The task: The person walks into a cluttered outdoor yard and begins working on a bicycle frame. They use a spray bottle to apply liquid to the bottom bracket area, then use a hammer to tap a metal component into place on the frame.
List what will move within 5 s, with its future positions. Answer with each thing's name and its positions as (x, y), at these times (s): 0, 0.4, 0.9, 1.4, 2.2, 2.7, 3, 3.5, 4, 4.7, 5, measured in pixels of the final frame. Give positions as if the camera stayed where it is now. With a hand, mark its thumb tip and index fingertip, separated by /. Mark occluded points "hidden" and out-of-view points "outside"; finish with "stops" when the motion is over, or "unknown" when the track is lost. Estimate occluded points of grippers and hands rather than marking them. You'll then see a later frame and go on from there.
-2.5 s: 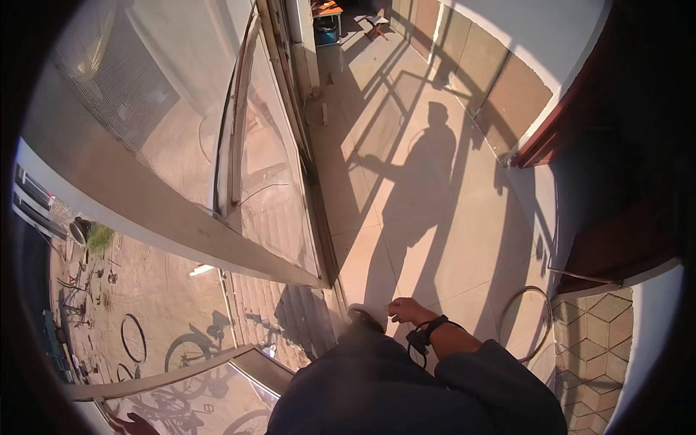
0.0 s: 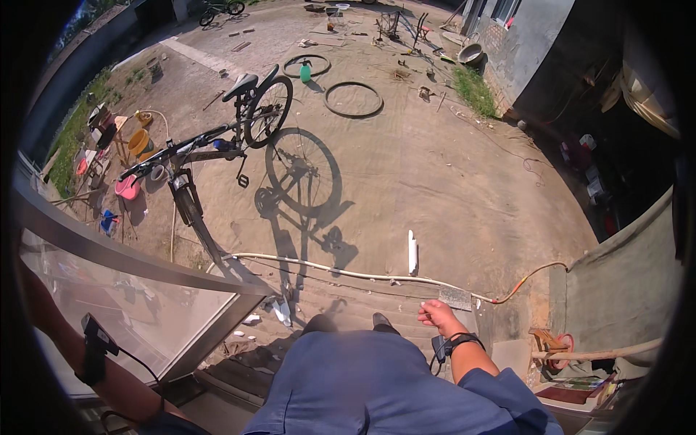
metal-framed glass door: hidden (191, 399) outside (411, 429) (486, 207) hidden hidden hidden hidden hidden hidden
right hand: (421, 303)/(420, 306) (435, 279)/(435, 282) (407, 243)/(399, 240) (567, 330)/(555, 341) (569, 264)/(537, 260) (406, 154)/(397, 152) (418, 152)/(417, 157) (401, 115)/(403, 120) (411, 106)/(411, 113) (403, 62)/(403, 66) (404, 57)/(405, 61)

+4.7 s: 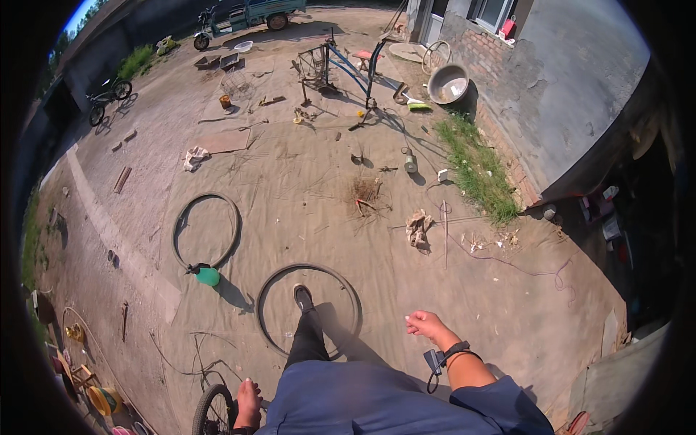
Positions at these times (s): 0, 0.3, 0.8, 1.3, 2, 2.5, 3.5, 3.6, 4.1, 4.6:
left hand: (247, 379)/(252, 380) (232, 304)/(237, 309) (219, 232)/(224, 242) (217, 173)/(222, 182) (211, 103)/(210, 113) (232, 83)/(229, 92) (263, 96)/(264, 97) (263, 96)/(264, 96) (260, 92)/(263, 92) (261, 90)/(264, 91)
right hand: (406, 317)/(406, 321) (402, 276)/(403, 281) (364, 197)/(366, 205) (338, 125)/(340, 131) (301, 89)/(302, 94) (298, 82)/(299, 87) (306, 98)/(306, 102) (308, 97)/(308, 100) (296, 117)/(301, 118) (299, 119)/(301, 120)

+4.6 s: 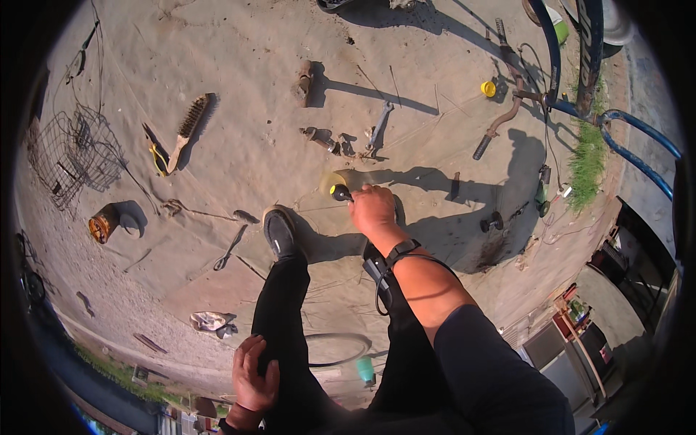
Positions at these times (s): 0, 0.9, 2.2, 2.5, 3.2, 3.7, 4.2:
pump spray bottle with black head and long yellow nozzle: (338, 189) outside (413, 60) (409, 46) (403, 45) stops
left hand: (273, 365)/(264, 344) outside (461, 76)/outside (459, 56)/outside (447, 49)/outside stops

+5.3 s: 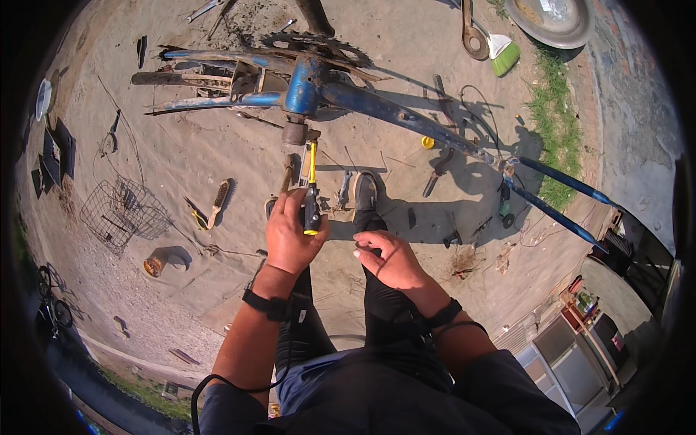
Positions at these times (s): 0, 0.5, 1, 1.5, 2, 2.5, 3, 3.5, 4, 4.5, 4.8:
pump spray bottle with black head and long yellow nozzle: (311, 213) (343, 231) (246, 232) (220, 174) (224, 189) (208, 236) (208, 276) (159, 299) (173, 243) (192, 220) (196, 220)
rusty bicycle crank with metal pedal: (307, 157) (307, 157) (307, 157) (307, 157) (315, 158) (394, 191) (392, 251) (374, 264) (375, 261) (383, 259) (383, 259)
left hand: (321, 218)/(305, 190) (353, 235)/(335, 202) (263, 238)/(260, 206) (233, 185)/(235, 161) (239, 202)/(235, 178) (229, 254)/(227, 213) (229, 317)/(245, 230) (180, 382)/(230, 243) (187, 327)/(250, 204) (195, 315)/(265, 212) (195, 316)/(267, 208)
right hand: (355, 254)/(356, 238) (343, 257)/(346, 217) (340, 227)/(347, 194) (318, 210)/(328, 181) (302, 180)/(311, 159) (380, 227)/(382, 189) (376, 317)/(358, 238) (352, 339)/(331, 238) (352, 325)/(349, 238) (355, 327)/(355, 240) (356, 325)/(355, 240)

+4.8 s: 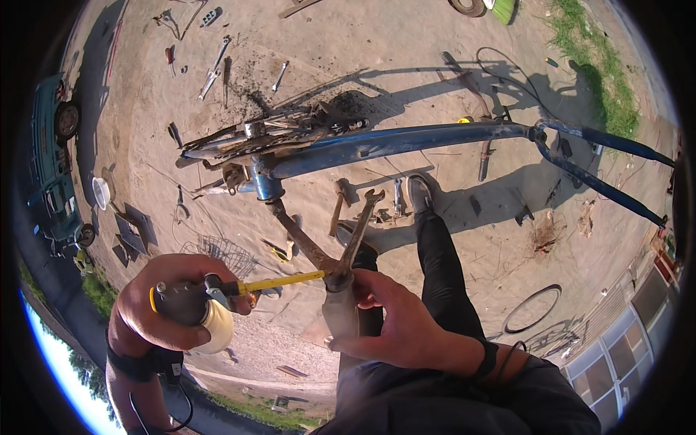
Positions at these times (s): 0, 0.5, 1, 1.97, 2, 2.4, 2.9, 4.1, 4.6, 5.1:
pump spray bottle with black head and long yellow nozzle: (194, 308) (192, 311) (190, 312) (191, 335) (191, 336) (188, 320) (177, 295) (214, 254) stops
rusty bicycle crank with metal pedal: (340, 301) (339, 302) (339, 303) (335, 305) (335, 305) (336, 302) (339, 300) (369, 280) stops
left hand: (196, 343)/(233, 290) (197, 343)/(230, 291) (197, 342)/(230, 289) (210, 367)/(222, 319) (210, 367)/(221, 319) (208, 353)/(223, 302) (191, 330)/(210, 270) (216, 308)/(252, 238) (216, 309)/(252, 233) (215, 308)/(249, 230)
right hand: (335, 347)/(345, 277) (334, 348)/(344, 276) (333, 349)/(345, 277) (332, 348)/(344, 278) (332, 348)/(345, 278) (331, 347)/(345, 281) (331, 348)/(349, 277) (350, 325)/(376, 261) stops

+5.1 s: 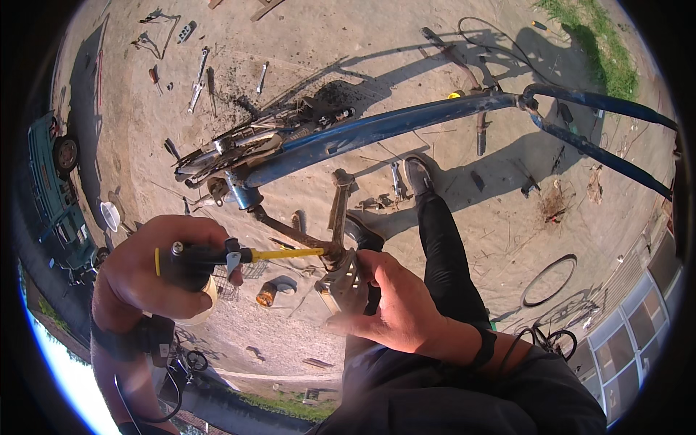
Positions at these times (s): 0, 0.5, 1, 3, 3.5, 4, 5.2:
pump spray bottle with black head and long yellow nozzle: (191, 268) (190, 266) (191, 265) (250, 321) (274, 338) (272, 345) (341, 340)
rusty bicycle crank with metal pedal: (343, 278) (343, 277) (342, 277) (347, 196) (319, 196) (296, 210) (296, 210)
left hand: (199, 316)/(219, 246) (196, 313)/(221, 250) (197, 314)/(219, 249) (260, 336)/(266, 293) (280, 350)/(288, 326) (282, 350)/(275, 328) (349, 332)/(315, 317)
right hand: (336, 322)/(359, 257) (336, 323)/(358, 256) (338, 322)/(357, 257) (349, 225)/(368, 192) (328, 212)/(352, 183) (365, 268)/(375, 237) (343, 356)/(348, 341)

